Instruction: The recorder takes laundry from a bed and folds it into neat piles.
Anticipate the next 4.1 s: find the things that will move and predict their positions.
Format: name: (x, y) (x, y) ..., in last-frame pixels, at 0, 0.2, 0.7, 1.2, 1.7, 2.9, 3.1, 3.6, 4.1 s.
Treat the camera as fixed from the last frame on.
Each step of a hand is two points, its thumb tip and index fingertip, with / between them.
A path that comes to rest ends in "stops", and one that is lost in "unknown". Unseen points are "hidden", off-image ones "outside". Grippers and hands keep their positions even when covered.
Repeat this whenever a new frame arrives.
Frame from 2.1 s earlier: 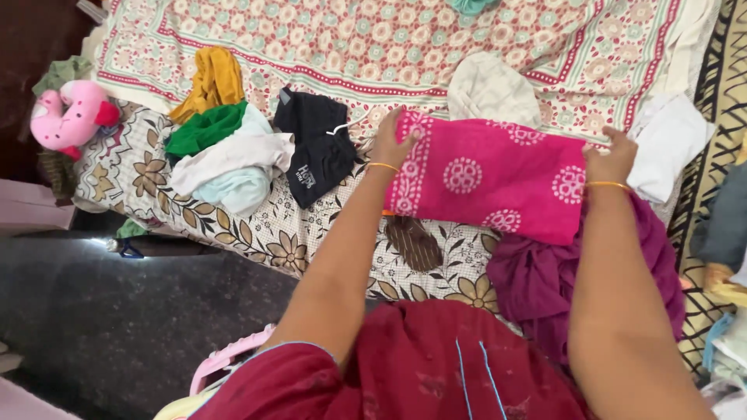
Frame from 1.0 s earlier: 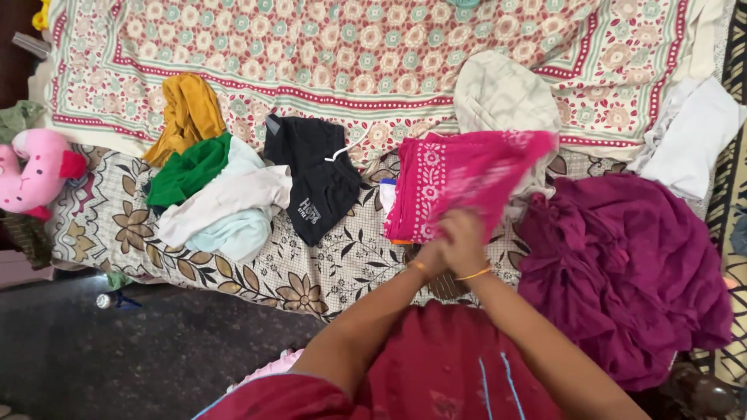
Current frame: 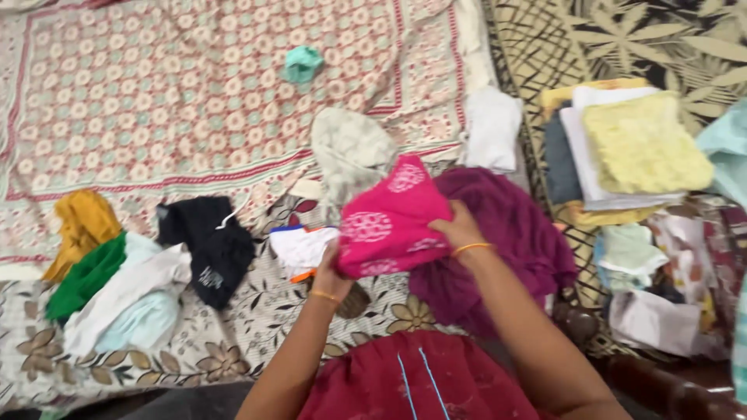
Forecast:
bright pink cloth with white motifs: (394, 224) (504, 189) (649, 139) (635, 149) stops
plain purple cloth: (496, 251) (496, 251) (496, 251) (510, 235) (537, 239) (362, 289) (336, 297) (365, 264) (386, 295)
left hand: (336, 244)/(345, 234) (452, 205)/(438, 175) (579, 203)/(573, 180) (449, 264)/(443, 261) (491, 238)/(476, 210) (39, 238)/(35, 244) outside outside (252, 232)/(251, 226)
right hand: (429, 222)/(432, 204) (551, 187)/(553, 162) (708, 154)/(745, 131) (558, 203)/(559, 190) (509, 203)/(504, 198) (494, 190)/(496, 170) (504, 197)/(500, 181) (598, 113)/(590, 98) (458, 198)/(452, 176)

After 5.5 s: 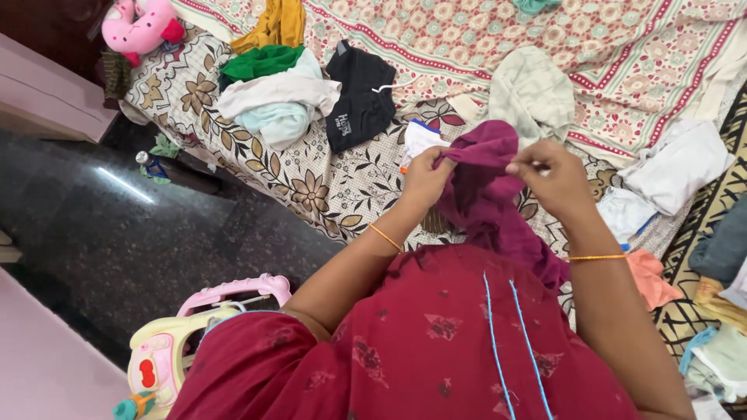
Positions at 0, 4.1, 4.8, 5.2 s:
plain purple cloth: (490, 192) (528, 72) (492, 98) (485, 86)
left hand: (457, 158)/(460, 156) (306, 110)/(321, 96) (384, 18)/(379, 13) (384, 108)/(365, 101)

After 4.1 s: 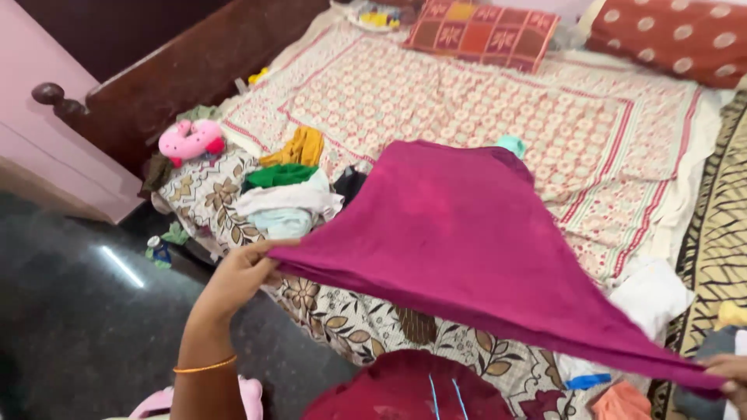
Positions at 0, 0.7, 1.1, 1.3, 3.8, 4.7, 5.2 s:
plain purple cloth: (461, 239) (460, 242) (461, 229) (464, 225) (594, 236) (536, 380) (529, 363)
left hand: (277, 251)/(293, 240) (373, 172)/(371, 167) (369, 238)/(354, 230) (366, 254)/(353, 251) (545, 193)/(561, 154) (452, 386)/(457, 373) (500, 311)/(497, 296)

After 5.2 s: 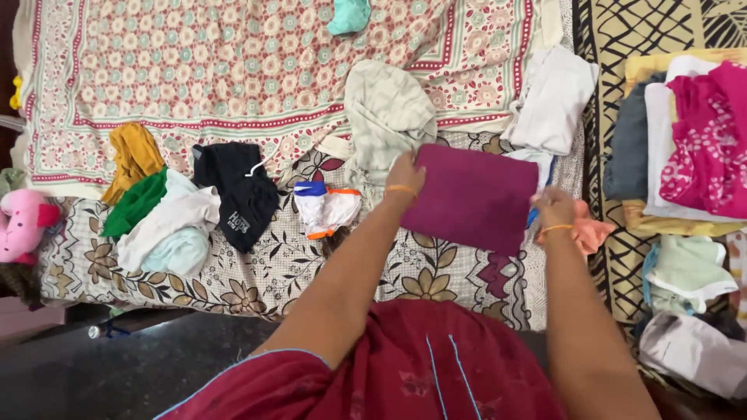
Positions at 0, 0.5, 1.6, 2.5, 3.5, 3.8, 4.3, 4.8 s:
plain purple cloth: (473, 198) (465, 197) outside hidden hidden hidden hidden hidden
pale grey-green cloth: (388, 117) (388, 117) (388, 117) (371, 123) (217, 221) (202, 253) (212, 245) (253, 250)
left hand: (424, 170)/(416, 158) (422, 216)/(429, 230) (651, 137)/(633, 102) (369, 235)/(360, 226) (294, 187)/(309, 186) (238, 185)/(257, 174) (128, 146)/(160, 136) (255, 182)/(256, 173)
right hand: (535, 197)/(547, 191) (487, 221)/(485, 219) (743, 186)/outside (418, 141)/(429, 141) (390, 230)/(405, 194) (371, 215)/(378, 192) (453, 40)/(448, 27) unknown

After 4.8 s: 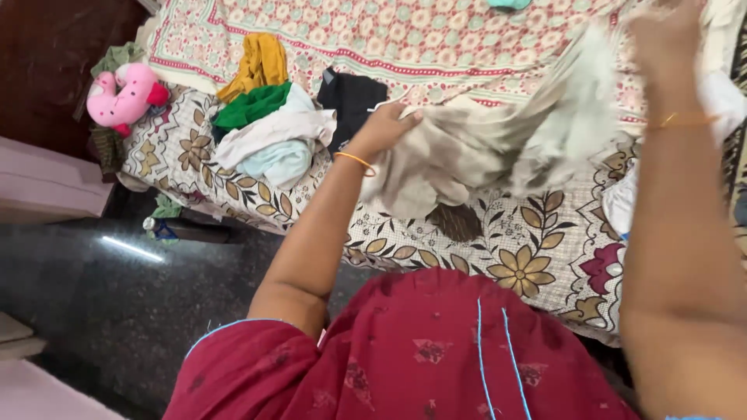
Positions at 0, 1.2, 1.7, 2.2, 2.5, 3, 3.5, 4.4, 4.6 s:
pale grey-green cloth: (490, 140) (536, 239) (566, 212) (542, 164) (513, 161) (458, 219) (457, 229) (432, 266) (438, 254)
left hand: (421, 115)/(414, 111) (524, 103)/(528, 103) (555, 193)/(550, 170) (543, 83)/(551, 78) (463, 80)/(461, 70) (289, 119)/(292, 116) (287, 125)/(286, 111) (446, 150)/(466, 155) (453, 148)/(460, 146)

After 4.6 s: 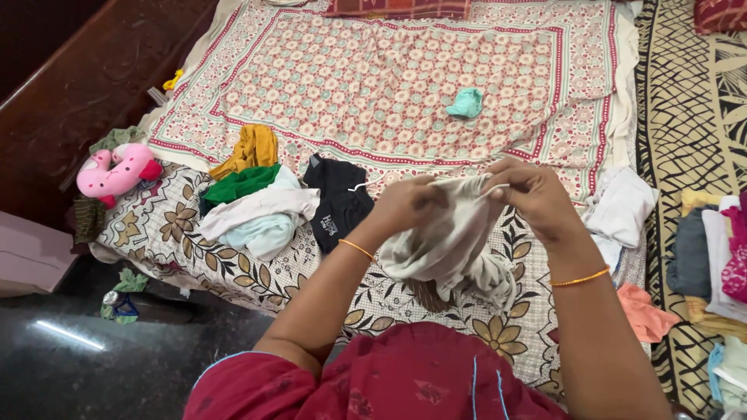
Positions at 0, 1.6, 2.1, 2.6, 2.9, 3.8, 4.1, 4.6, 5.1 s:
pale grey-green cloth: (453, 239) (521, 39) (502, 187) (485, 203) (457, 249) (508, 146) (494, 196) (514, 170) (463, 257)
right hand: (492, 197)/(488, 190) (683, 154)/(681, 153) (564, 234)/(562, 235) (494, 311)/(495, 314) (493, 315)/(494, 321) (647, 101)/(646, 101) (612, 118)/(631, 108) (610, 186)/(618, 173) (546, 313)/(544, 309)

